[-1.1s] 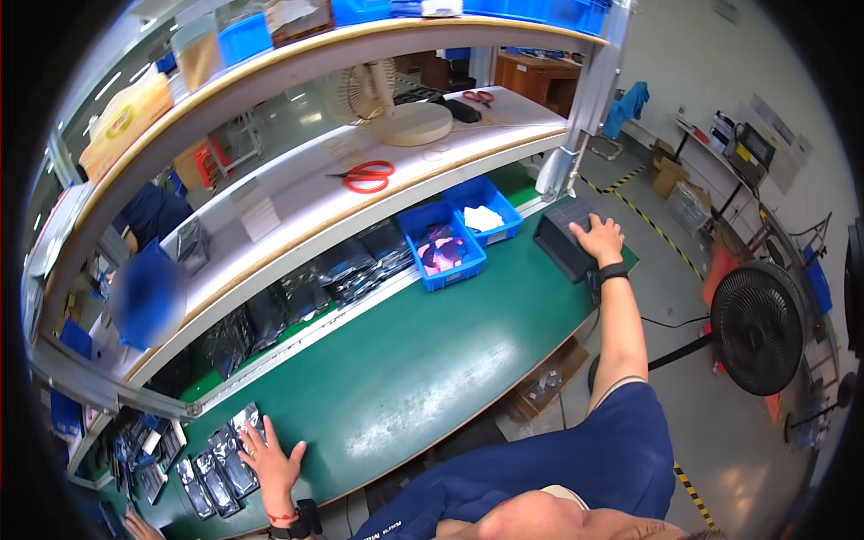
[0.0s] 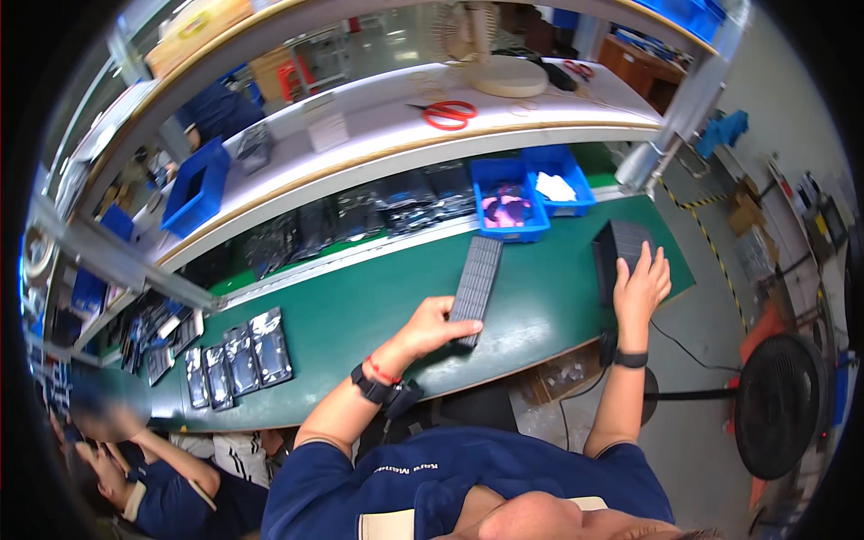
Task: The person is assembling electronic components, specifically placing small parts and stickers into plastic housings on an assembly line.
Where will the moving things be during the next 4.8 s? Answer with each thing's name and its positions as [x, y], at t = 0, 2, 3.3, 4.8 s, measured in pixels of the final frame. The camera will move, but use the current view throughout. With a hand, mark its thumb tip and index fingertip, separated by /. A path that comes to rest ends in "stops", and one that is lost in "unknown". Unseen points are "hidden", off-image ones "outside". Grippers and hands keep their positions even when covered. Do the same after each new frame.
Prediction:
black plastic tray: hidden hidden [354, 328] [334, 339]
small stack of black trays: [475, 288] [373, 335] [487, 285] [514, 308]
left hand: [483, 326]/[477, 323] [383, 333]/[376, 353] [390, 335]/[377, 322] [522, 295]/[511, 315]
right hand: [617, 264]/[638, 249] [385, 329]/[392, 336] [462, 299]/[473, 288] [526, 304]/[524, 313]

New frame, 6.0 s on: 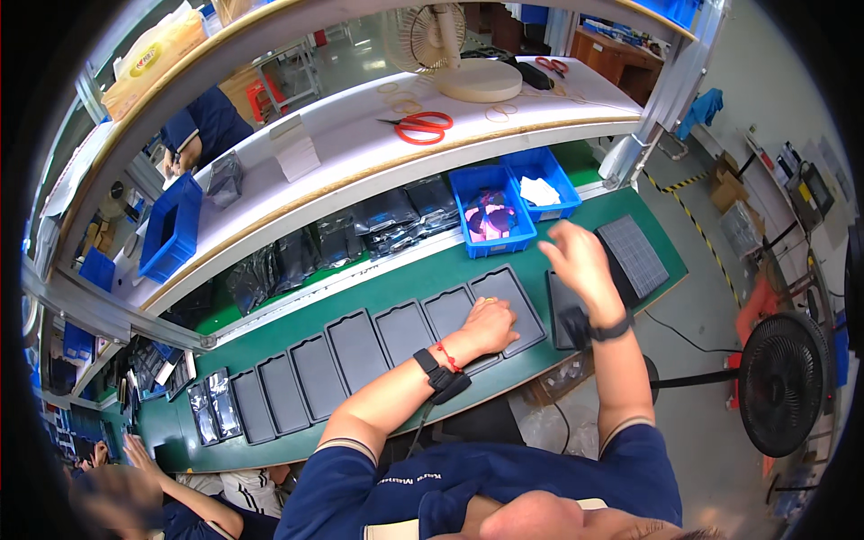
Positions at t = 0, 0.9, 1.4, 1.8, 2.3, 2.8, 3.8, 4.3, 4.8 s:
pink and purple sticker set: hidden hidden hidden hidden [297, 388] [290, 393] [275, 403] stops
pink and purple sticker set: hidden hidden hidden hidden hidden [328, 373] [309, 386] stops
bunch of pink and purple stickers: hidden [499, 207] [303, 377] [245, 459] [261, 429] [287, 399] [355, 356] hidden hidden
left hand: [517, 334]/[504, 329] [411, 375]/[408, 376] [300, 389]/[316, 375] [249, 456]/[247, 449] [256, 429]/[258, 417] [292, 401]/[288, 391] [353, 355]/[355, 346] [471, 362]/[463, 323] [467, 383]/[469, 347]
right hand: [546, 249]/[556, 239] [511, 199]/[513, 190] [302, 357]/[292, 348] [243, 379]/[242, 369] [291, 376]/[290, 362] [326, 364]/[324, 348] [411, 330]/[416, 317] [473, 314]/[485, 309] [476, 226]/[489, 213]

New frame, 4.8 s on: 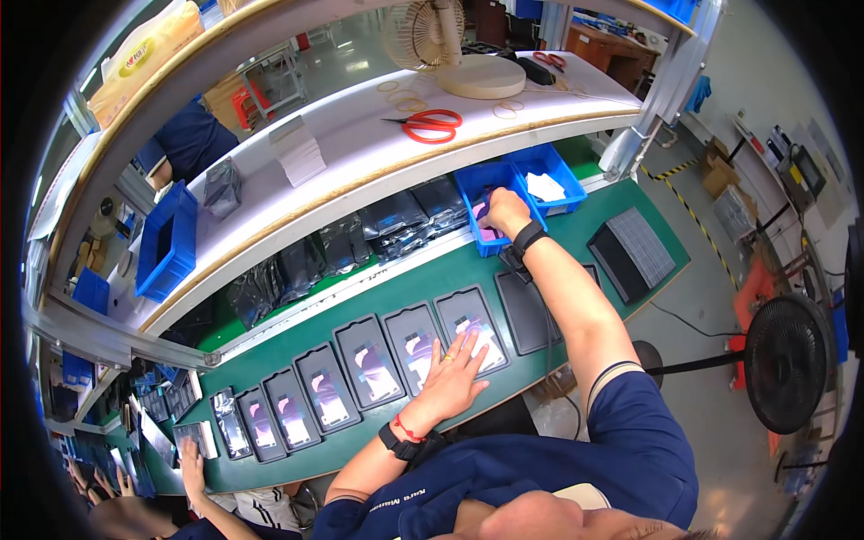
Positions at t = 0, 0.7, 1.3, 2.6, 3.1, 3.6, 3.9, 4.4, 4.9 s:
black plastic tray: [586, 286] [586, 286] [576, 303] [544, 306] stops
pink and purple sticker set: [475, 340] [458, 345] stops
pink and purple sticker set: hidden [553, 237] [576, 313] hidden [548, 309] stops
white wipe packet: hidden hidden hidden hidden [295, 379] [249, 439] stops
bunch of white wipe packets: hidden hidden hidden [474, 279] [302, 441] [273, 450] [273, 448] [290, 429] [291, 424]
left hand: [485, 384]/[485, 348] [483, 359]/[483, 332] [520, 372]/[521, 333] [443, 345]/[440, 321] [308, 442]/[306, 426] [279, 448]/[269, 441] [269, 447]/[268, 436] [284, 430]/[281, 420] [288, 425]/[282, 418]
right hand: [484, 224]/[495, 210] [551, 228]/[550, 224] [570, 310]/[596, 285] [475, 273]/[469, 264] [293, 374]/[301, 369] [266, 440]/[278, 428] [280, 415]/[288, 410] [291, 416]/[303, 415] [317, 387]/[315, 365]

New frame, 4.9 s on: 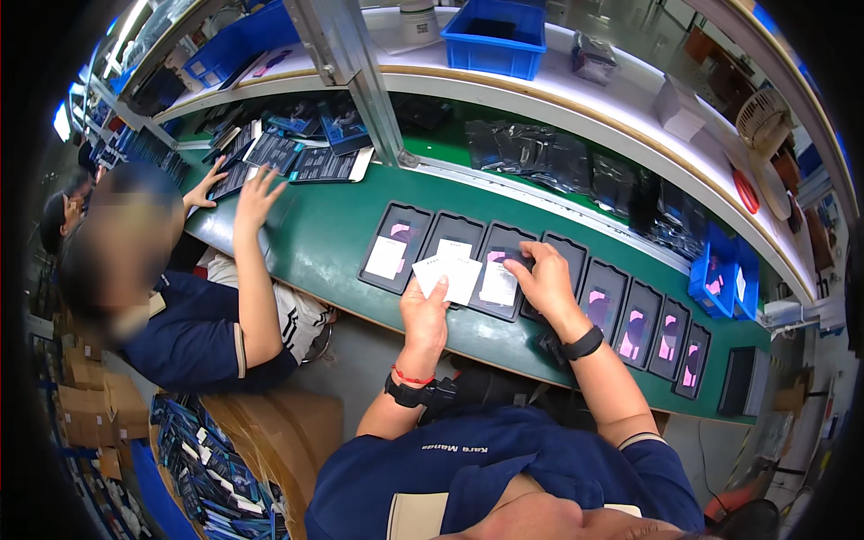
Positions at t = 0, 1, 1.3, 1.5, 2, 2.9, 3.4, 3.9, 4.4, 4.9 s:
black plastic tray: [691, 359] [691, 359] [691, 359] [691, 359] [691, 359] [691, 359] [691, 359] [692, 360] [687, 320] [687, 320]
white wipe packet: hidden hidden [566, 292] [606, 306] [602, 307] [596, 310] stops
white wipe packet: hidden hidden hidden [565, 296] [635, 319] [638, 335] stops
white wipe packet: hidden hidden hidden hidden hidden [731, 272] [733, 278] [688, 363] hidden hidden
screen in silver antistatic bag: hidden hidden hidden hidden hidden hidden hidden hidden [482, 138] [376, 200]
bunch of white wipe packets: [447, 278] [556, 289] [563, 289] hidden hidden hidden hidden hidden hidden hidden
left hand: [444, 277]/[442, 266] [552, 290]/[556, 282] [565, 291]/[566, 284] [581, 295]/[587, 293] [644, 335]/[646, 314] [629, 385]/[651, 363] [632, 387]/[656, 365] [539, 262]/[554, 232] [477, 166]/[486, 138] [347, 230]/[373, 204]
right hand: [507, 269]/[519, 250] [602, 302]/[596, 305] [605, 303]/[608, 296] [625, 312]/[625, 313] [661, 323]/[658, 323] [725, 282]/[729, 270] [737, 287]/[734, 285] [671, 391]/[683, 370] [630, 321]/[647, 279] [517, 177]/[496, 150]

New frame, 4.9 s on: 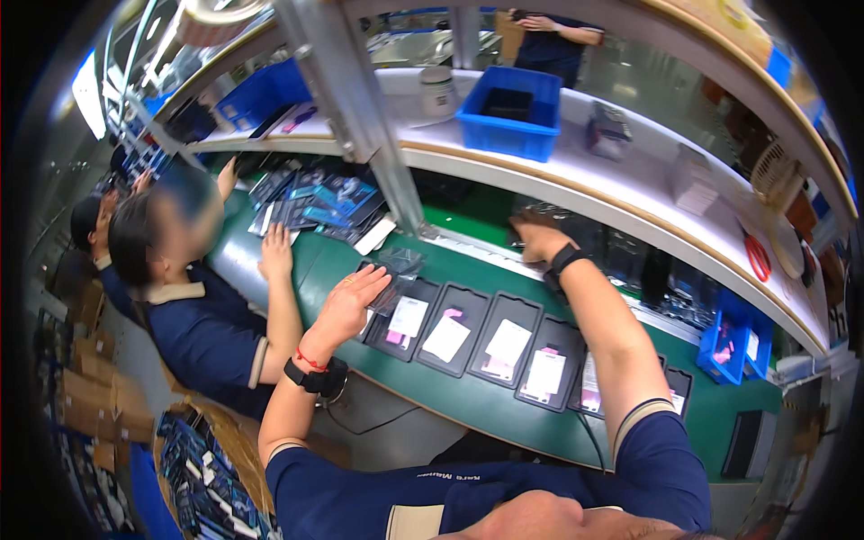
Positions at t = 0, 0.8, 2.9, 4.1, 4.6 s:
screen in silver antistatic bag: [391, 277] [360, 305] stops
screen in silver antistatic bag: [537, 224] [416, 321] [428, 332] [428, 332] hidden
screen in silver antistatic bag: hidden hidden [518, 216] [585, 361] [585, 361]
screen in silver antistatic bag: hidden hidden [547, 238] [619, 376] [433, 314]
left hand: [364, 298]/[390, 276] [424, 301]/[431, 267] [493, 230]/[508, 216] [531, 273]/[553, 240] [492, 221]/[498, 204]
right hand: [531, 251]/[513, 222] [451, 318]/[458, 309] [539, 258]/[542, 239] [595, 320]/[602, 312] [537, 244]/[541, 211]

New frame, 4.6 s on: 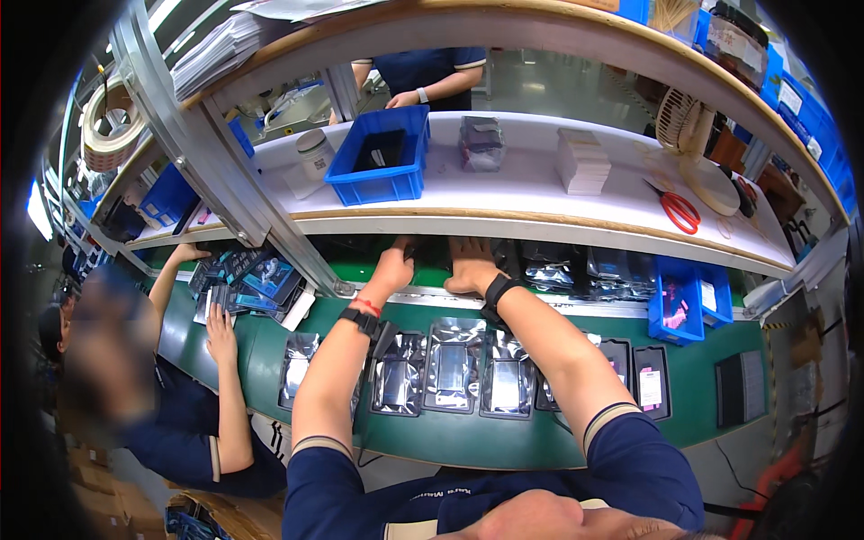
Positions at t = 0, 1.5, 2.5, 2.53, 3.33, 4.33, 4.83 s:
large stack of black trays: [740, 387] [740, 387] [740, 387] [740, 387] [722, 385] [737, 386] [737, 386]
black plastic tray: [297, 371] [332, 395] hidden hidden hidden hidden hidden
black plastic tray: [614, 369] [626, 372] [419, 371] stops
screen in silver antistatic bag: [297, 369] [331, 391] hidden hidden hidden hidden hidden
screen in silver antistatic bag: hidden [626, 364] [418, 370] stops
small stack of black trays: hidden hidden hidden hidden hidden [604, 402] [580, 396]
left hand: [409, 259]/[411, 240] [405, 367]/[356, 354] [285, 337]/[282, 325] [297, 339]/[294, 326] [712, 402]/[694, 400] [606, 426]/[611, 397] [581, 401]/[575, 405]
right hand: [458, 268]/[454, 235] [612, 428]/[614, 381] [588, 360]/[610, 322] [633, 359]/[656, 329] [718, 390]/[731, 402] [614, 406]/[621, 414] [614, 398]/[624, 393]

